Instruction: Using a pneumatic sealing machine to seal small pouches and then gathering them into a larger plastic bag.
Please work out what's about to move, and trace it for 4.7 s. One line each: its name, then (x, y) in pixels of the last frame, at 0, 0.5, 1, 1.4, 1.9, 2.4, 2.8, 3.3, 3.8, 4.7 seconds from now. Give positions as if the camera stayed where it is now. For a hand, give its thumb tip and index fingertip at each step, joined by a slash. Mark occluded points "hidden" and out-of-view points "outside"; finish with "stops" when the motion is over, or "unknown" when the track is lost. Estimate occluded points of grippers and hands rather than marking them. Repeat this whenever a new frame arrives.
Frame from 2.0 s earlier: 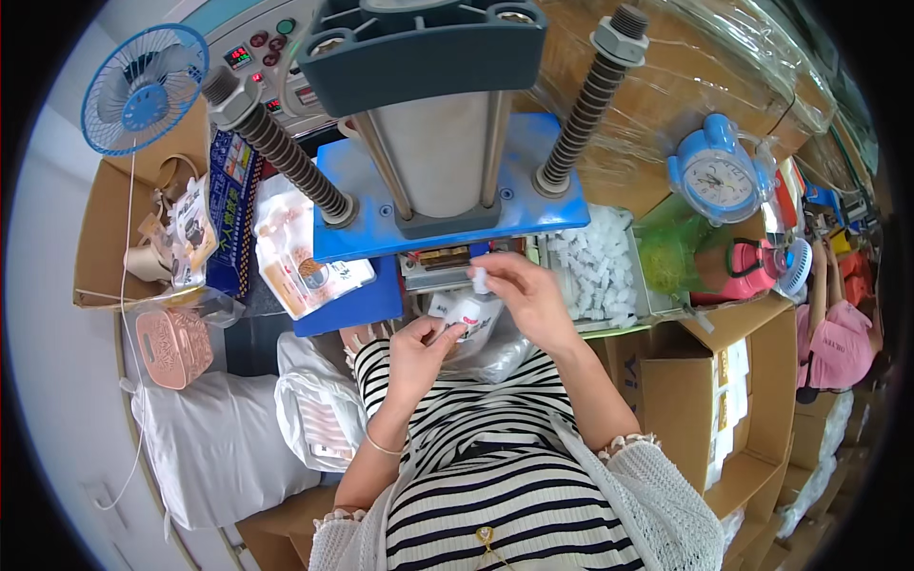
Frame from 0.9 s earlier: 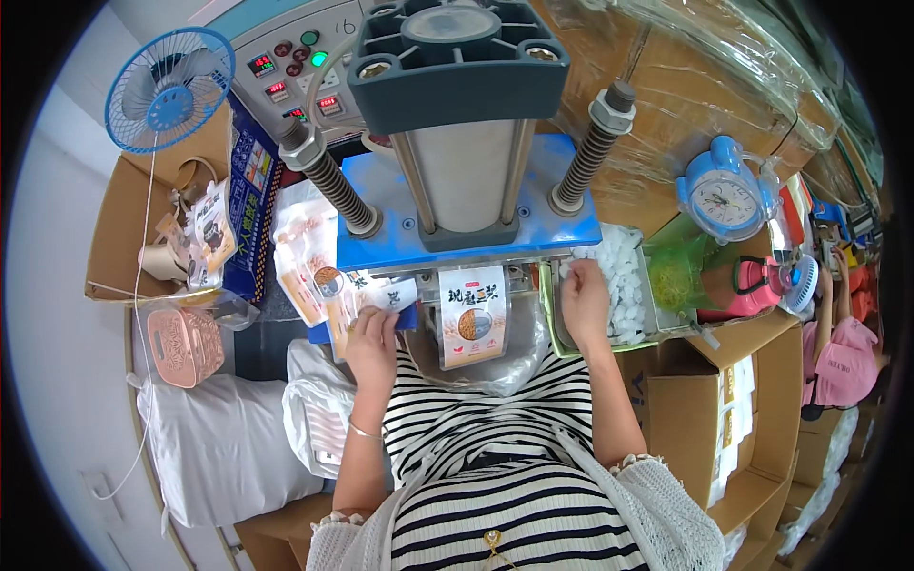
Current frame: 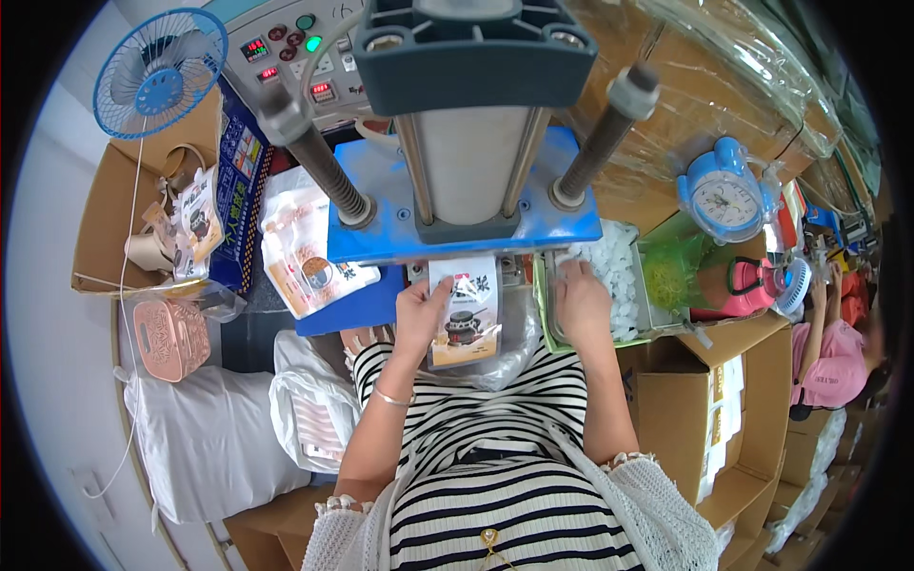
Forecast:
printed white pouch: (320, 274) (320, 274) (375, 306) (473, 341) (475, 347) (464, 306) (464, 306) hidden hidden hidden
printed white pouch: hidden hidden (324, 265) (324, 265) (324, 265) (324, 265) (374, 298) (473, 338) (471, 307) hidden
printed white pouch: hidden hidden hidden hidden hidden hidden hidden (361, 287) (361, 287) (474, 341)
white plastic spout: hidden (543, 285) (510, 308) (483, 293) (480, 300) hidden hidden hidden hidden hidden
left hand: (447, 281)/(450, 295) (396, 326)/(359, 298) (401, 323)/(390, 313) (470, 328)/(470, 333) (469, 324)/(471, 328) (393, 278)/(358, 264) (387, 327)/(380, 306) (464, 337)/(461, 335) (447, 292)/(440, 293) (471, 336)/(468, 338)
right hand: (558, 276)/(560, 262) (549, 278)/(546, 271) (515, 299)/(516, 291) (476, 283)/(480, 276) (479, 291)/(481, 283) (560, 279)/(558, 264) (566, 280)/(570, 273) (480, 300)/(470, 291) (568, 290)/(565, 275) (481, 291)/(472, 286)

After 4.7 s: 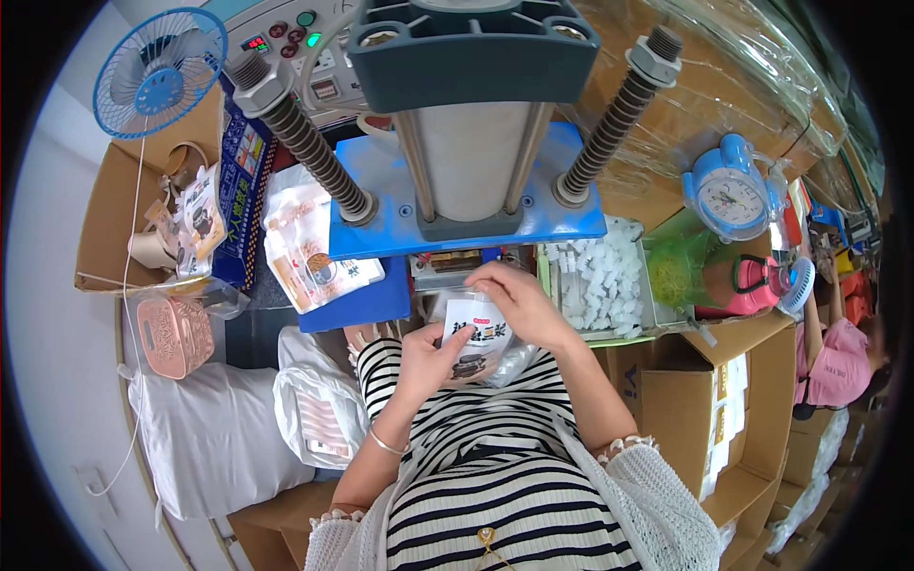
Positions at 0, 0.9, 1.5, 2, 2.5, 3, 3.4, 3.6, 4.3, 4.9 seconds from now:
printed white pouch: (474, 338) (464, 297) hidden hidden hidden hidden hidden hidden hidden hidden
printed white pouch: (327, 271) (370, 302) (472, 337) (463, 309) (464, 292) hidden hidden hidden hidden hidden
printed white pouch: hidden hidden (349, 291) (349, 291) (365, 305) (463, 330) (464, 329) (466, 309) (465, 299) hidden
printed white pouch: hidden hidden hidden hidden hidden (319, 274) (319, 274) (319, 274) (399, 317) (388, 310)
white plastic spout: hidden hidden hidden hidden hidden (498, 297) (464, 262) hidden hidden hidden
white plastic spout: hidden hidden hidden hidden hidden hidden hidden hidden (514, 288) (495, 295)
left hand: (471, 333)/(468, 335) (401, 323)/(391, 309) (461, 321)/(462, 329) (445, 279)/(447, 295) (391, 314)/(379, 299) (455, 336)/(447, 337) (457, 305)/(461, 309) (463, 286)/(456, 293) (391, 327)/(389, 319) (396, 323)/(393, 313)
right hand: (480, 288)/(471, 283) (553, 257)/(558, 242) (482, 293)/(474, 266) (555, 261)/(562, 247) (565, 273)/(564, 256) (517, 291)/(506, 278) (525, 269)/(522, 255) (547, 253)/(551, 239) (521, 287)/(525, 269) (497, 300)/(499, 281)

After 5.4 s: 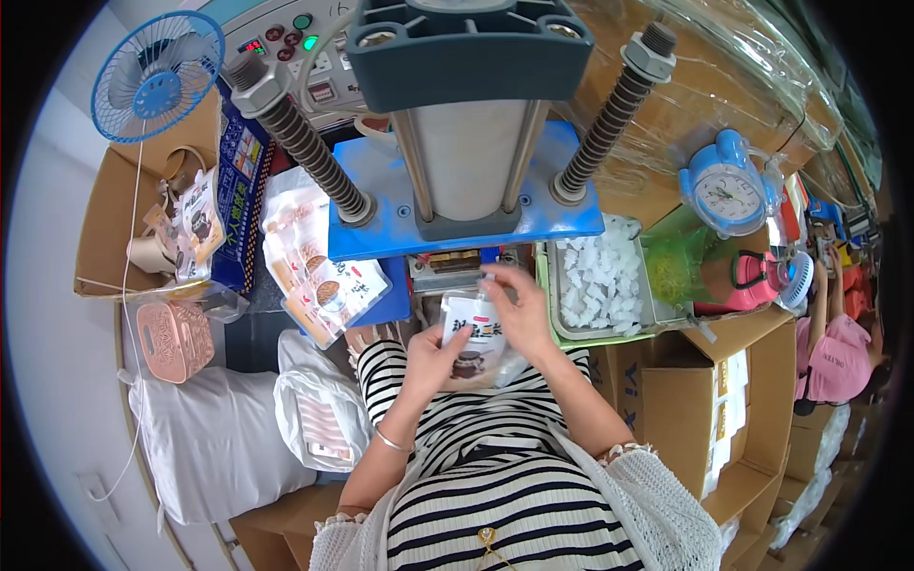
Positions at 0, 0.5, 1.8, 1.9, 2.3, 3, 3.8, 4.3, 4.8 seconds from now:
printed white pouch: (336, 297) (336, 297) (480, 337) (478, 340) (464, 302) (464, 302) hidden hidden hidden
printed white pouch: hidden hidden (326, 270) (326, 270) (326, 270) (441, 329) (465, 307) (468, 295) hidden
printed white pouch: hidden hidden hidden hidden hidden (359, 298) (359, 298) (404, 313) (461, 321)
white plastic spout: (486, 285) (470, 272) hidden hidden hidden hidden hidden hidden hidden
white plastic spout: hidden hidden hidden hidden hidden hidden hidden (534, 284) (458, 258)
left hand: (468, 331)/(469, 334) (458, 314)/(462, 314) (475, 326)/(474, 331) (473, 323)/(473, 327) (429, 285)/(412, 279) (430, 331)/(423, 324) (447, 280)/(450, 294) (401, 329)/(390, 325) (458, 297)/(460, 301)
right hand: (487, 285)/(487, 268) (500, 280)/(501, 263) (484, 293)/(482, 285) (490, 289)/(489, 281) (558, 260)/(558, 249) (522, 293)/(522, 284) (551, 256)/(550, 242) (534, 291)/(535, 269) (529, 274)/(530, 249)

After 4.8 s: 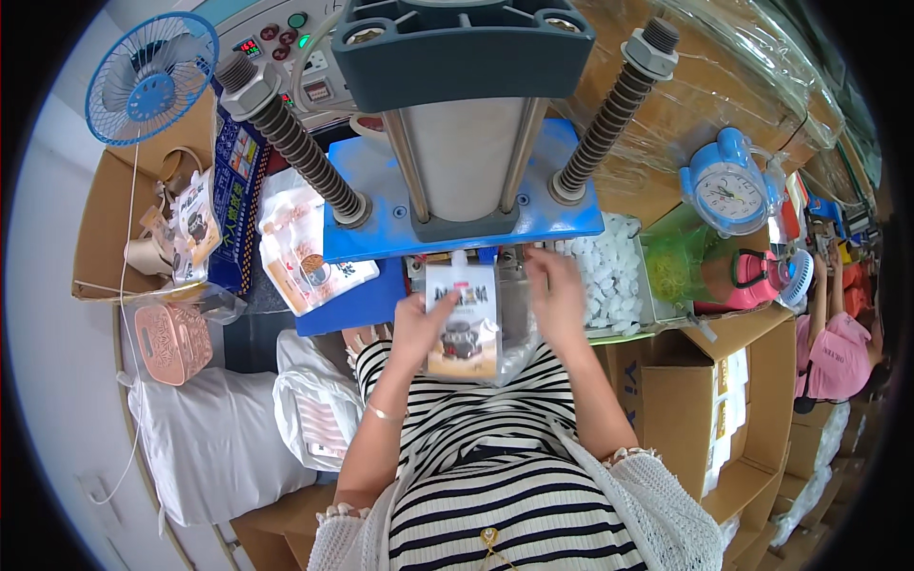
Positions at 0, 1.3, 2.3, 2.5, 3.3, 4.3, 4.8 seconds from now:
printed white pouch: (318, 270) (366, 296) (471, 329) (466, 305) (465, 297) hidden hidden
printed white pouch: hidden hidden (341, 282) (341, 282) (379, 319) (467, 299) (467, 299)
printed white pouch: hidden hidden hidden hidden (318, 269) (318, 269) (366, 300)
white plastic spout: hidden (505, 293) (470, 267) hidden hidden hidden hidden
left hand: (458, 297)/(460, 301) (387, 315)/(384, 308) (455, 300)/(459, 311) (446, 279)/(450, 295) (398, 329)/(393, 320) (416, 286)/(389, 277) (389, 314)/(385, 304)
right hand: (530, 274)/(531, 249) (516, 294)/(514, 278) (505, 277)/(508, 261) (555, 268)/(556, 252) (536, 289)/(535, 278) (566, 290)/(564, 279) (561, 268)/(562, 258)

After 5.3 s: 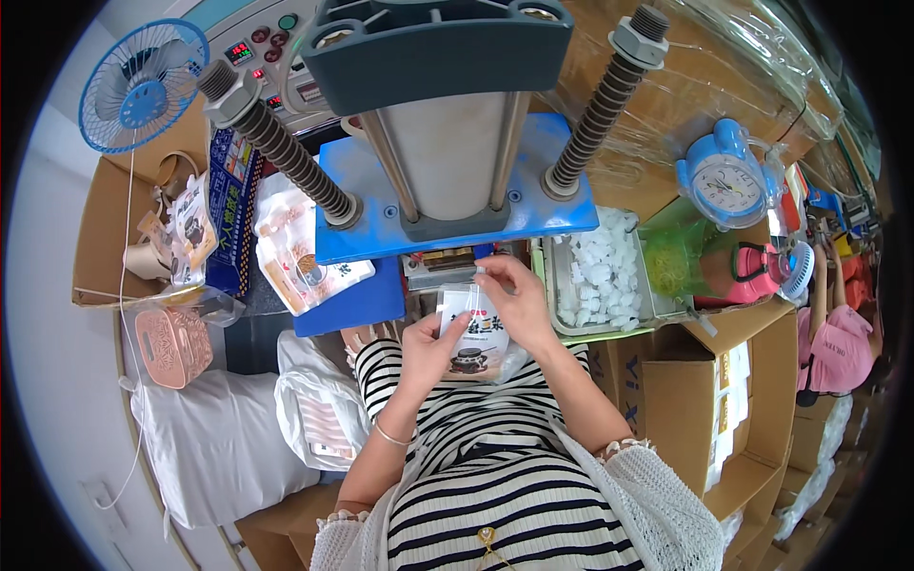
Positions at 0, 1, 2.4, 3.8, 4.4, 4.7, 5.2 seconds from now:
printed white pouch: (473, 334) (459, 298) hidden hidden hidden hidden hidden
printed white pouch: (316, 270) (385, 311) (458, 291) hidden hidden hidden hidden
printed white pouch: hidden (340, 287) (422, 326) (456, 295) hidden hidden hidden
printed white pouch: hidden hidden (313, 273) (395, 318) (460, 322) (459, 299) (459, 299)
printed white pouch: hidden hidden hidden (310, 273) (310, 273) (310, 273) (385, 308)
white plastic spout: hidden hidden hidden (524, 282) (459, 257) hidden hidden
left hand: (463, 319)/(465, 321) (393, 320)/(385, 310) (415, 332)/(402, 328) (395, 325)/(389, 323) (449, 297)/(454, 301) (412, 283)/(383, 281) (389, 324)/(381, 321)
right hand: (480, 282)/(481, 265) (534, 275)/(537, 265) (511, 287)/(505, 267) (534, 278)/(526, 262) (523, 274)/(523, 257) (558, 286)/(559, 274) (524, 279)/(528, 266)

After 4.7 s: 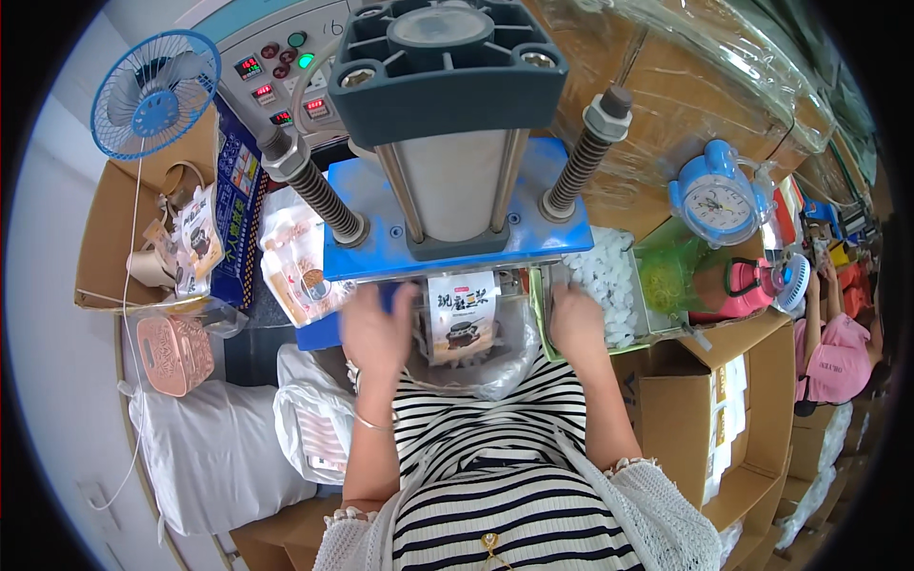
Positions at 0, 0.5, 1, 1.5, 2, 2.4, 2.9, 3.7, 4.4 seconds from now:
printed white pouch: (314, 285) (390, 322) (465, 351) (461, 314) (461, 314) hidden hidden hidden hidden
printed white pouch: hidden (317, 287) (317, 287) (317, 287) (397, 323) (469, 358) (474, 359) (473, 340) (462, 322)
white plastic spout: hidden (523, 297) (467, 287) (463, 281) (458, 275) hidden hidden hidden hidden
left hand: (417, 299)/(388, 296) (393, 338)/(385, 335) (453, 321)/(455, 332) (397, 311)/(373, 297) (396, 336)/(389, 330) (458, 347)/(458, 347) (467, 342)/(466, 343) (466, 347)/(464, 354) (445, 297)/(443, 307)
right hand: (558, 304)/(560, 292) (526, 297)/(529, 284) (506, 290)/(504, 274) (551, 278)/(553, 259) (563, 301)/(557, 283) (495, 317)/(473, 304) (483, 318)/(473, 304) (487, 310)/(474, 306) (553, 283)/(554, 273)

